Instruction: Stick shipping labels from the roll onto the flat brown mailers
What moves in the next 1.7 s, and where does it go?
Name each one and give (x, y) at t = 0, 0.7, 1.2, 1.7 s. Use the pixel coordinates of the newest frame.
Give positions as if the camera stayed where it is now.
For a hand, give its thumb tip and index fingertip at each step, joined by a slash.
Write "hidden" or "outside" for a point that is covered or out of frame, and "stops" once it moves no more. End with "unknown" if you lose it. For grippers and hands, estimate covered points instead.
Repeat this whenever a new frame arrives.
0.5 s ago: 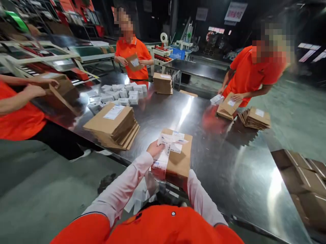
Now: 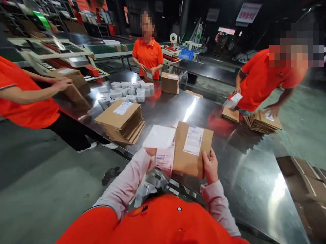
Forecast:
strip of white shipping labels: (172, 152) (179, 169) (178, 165) (173, 155)
flat brown mailer: (193, 150) (216, 161) stops
right hand: (204, 150)/(206, 143) (178, 164)/(175, 159) (180, 159)/(179, 159) (178, 129)/(181, 130)

